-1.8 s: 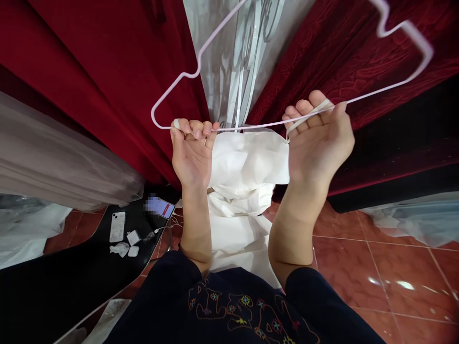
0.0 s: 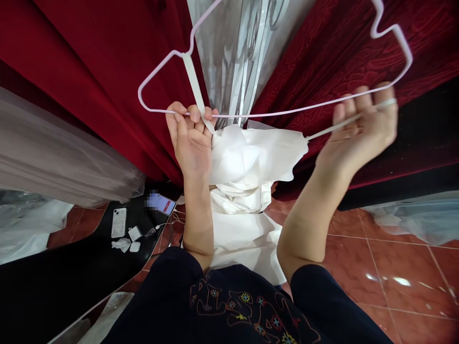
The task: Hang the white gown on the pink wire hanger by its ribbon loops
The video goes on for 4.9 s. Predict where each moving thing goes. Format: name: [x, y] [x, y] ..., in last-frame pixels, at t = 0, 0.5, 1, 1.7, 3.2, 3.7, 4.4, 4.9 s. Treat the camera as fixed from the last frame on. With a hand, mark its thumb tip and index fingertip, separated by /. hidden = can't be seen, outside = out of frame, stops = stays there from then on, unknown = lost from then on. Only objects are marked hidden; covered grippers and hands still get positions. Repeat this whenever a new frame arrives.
pink wire hanger: [269, 115] [269, 117] [268, 116] [272, 122] [258, 122] [260, 120] [283, 119] [288, 122]
white gown with ribbon loops: [244, 196] [251, 196] [247, 197] [244, 200] [242, 197] [243, 197] [250, 200] [255, 197]
left hand: [183, 114]/[186, 117] [177, 112]/[182, 116] [181, 116]/[188, 118] [205, 130]/[219, 123] [166, 115]/[199, 129] [174, 117]/[203, 131] [176, 126]/[178, 109] [214, 99]/[195, 65]
right hand: [380, 107]/[381, 86] [454, 7]/[380, 47] unknown

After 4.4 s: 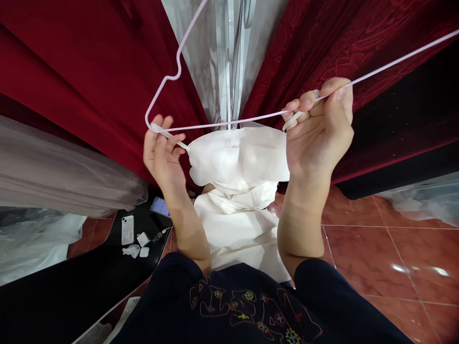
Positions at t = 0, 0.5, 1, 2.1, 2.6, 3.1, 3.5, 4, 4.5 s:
pink wire hanger: [262, 117] [267, 118] [262, 119] [258, 115] [243, 116] [259, 119] [260, 124] [259, 123] [243, 119]
left hand: [161, 135]/[161, 120] [189, 107]/[166, 79] [143, 89]/[160, 94] [137, 122]/[156, 134] [135, 124]/[158, 137] [155, 127]/[166, 132] [178, 118]/[199, 128] [141, 131]/[155, 119] [132, 128]/[168, 131]
right hand: [360, 79]/[322, 99] [350, 90]/[315, 106] [339, 88]/[313, 103] outside [364, 61]/[390, 37] [337, 94]/[306, 109] [329, 101]/[296, 123] [333, 100]/[298, 122] [347, 102]/[318, 108]

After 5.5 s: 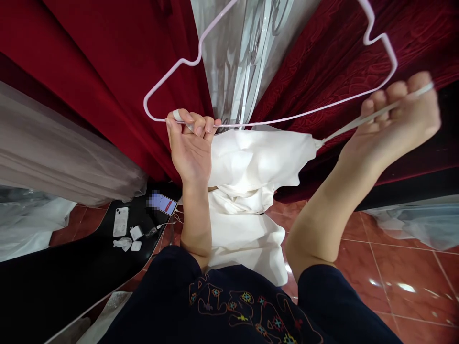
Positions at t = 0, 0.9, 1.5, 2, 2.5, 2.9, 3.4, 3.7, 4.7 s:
pink wire hanger: [269, 121] [286, 122] [283, 124] [283, 117] [279, 119] [272, 117] [273, 127] [266, 128] [268, 128]
white gown with ribbon loops: [245, 198] [252, 199] [250, 200] [252, 200] [256, 199] [251, 200] [245, 200] [239, 201] [246, 199]
left hand: [167, 117]/[190, 127] [161, 116]/[154, 102] [164, 93]/[179, 104] [160, 106]/[174, 118] [157, 106]/[172, 118] [157, 108]/[175, 123] [168, 119]/[181, 122] [203, 129]/[216, 129] [125, 102]/[150, 79]

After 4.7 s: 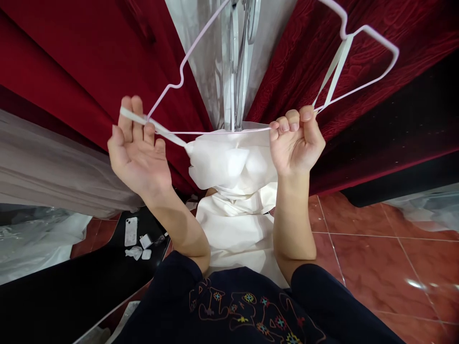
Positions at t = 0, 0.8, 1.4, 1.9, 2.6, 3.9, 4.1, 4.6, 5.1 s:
pink wire hanger: [255, 130] [248, 128] [243, 129] [246, 129] [259, 128] [262, 130] [264, 128] [255, 127] [258, 120]
left hand: [116, 126]/[136, 103] [156, 130]/[185, 138] [153, 129]/[179, 140] [151, 130]/[177, 141] [161, 139]/[165, 123] [175, 86]/[169, 96] [178, 81]/[186, 100] [160, 119]/[160, 110] [165, 121]/[173, 126]
right hand: [317, 111]/[305, 123] [333, 111]/[325, 109] [304, 107]/[297, 101] [445, 60]/[434, 36] [348, 95]/[320, 102] [338, 99]/[308, 109] [338, 98]/[312, 106] [324, 104]/[295, 113] [376, 103]/[402, 68]

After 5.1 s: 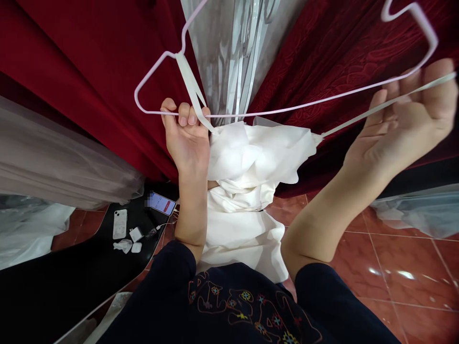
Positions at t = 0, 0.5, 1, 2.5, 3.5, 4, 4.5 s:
pink wire hanger: [273, 112] [267, 114] [268, 113] [263, 117] [254, 121] stops
white gown with ribbon loops: [244, 196] [248, 195] [244, 197] [234, 199] stops
left hand: [165, 104]/[175, 111] [161, 104]/[170, 109] [157, 107]/[176, 116] [151, 117]/[166, 102] [167, 116]/[187, 121] stops
right hand: [395, 104]/[436, 65] [396, 36]/[384, 32] [312, 112]/[298, 121] [362, 96]/[328, 108] [338, 138]/[322, 117] unknown

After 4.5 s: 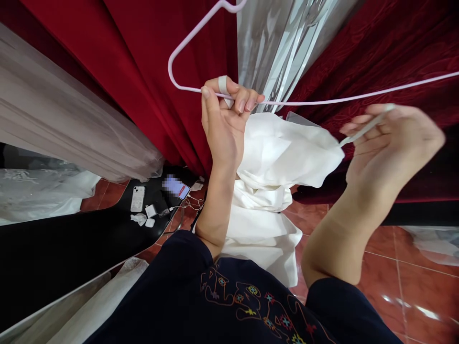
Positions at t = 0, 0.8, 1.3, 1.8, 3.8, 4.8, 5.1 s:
pink wire hanger: [316, 102] [321, 106] [320, 106] [312, 105] [316, 101] [320, 113] [327, 114]
left hand: [207, 86]/[234, 95] [196, 102]/[199, 86] [228, 57]/[218, 27] [190, 25]/[192, 21] [203, 85]/[213, 106] [234, 87]/[266, 94] [160, 57]/[193, 21]
right hand: [418, 110]/[394, 106] outside outside outside/[440, 93] outside/[349, 136] [425, 103]/[402, 110] [455, 108]/[414, 107]

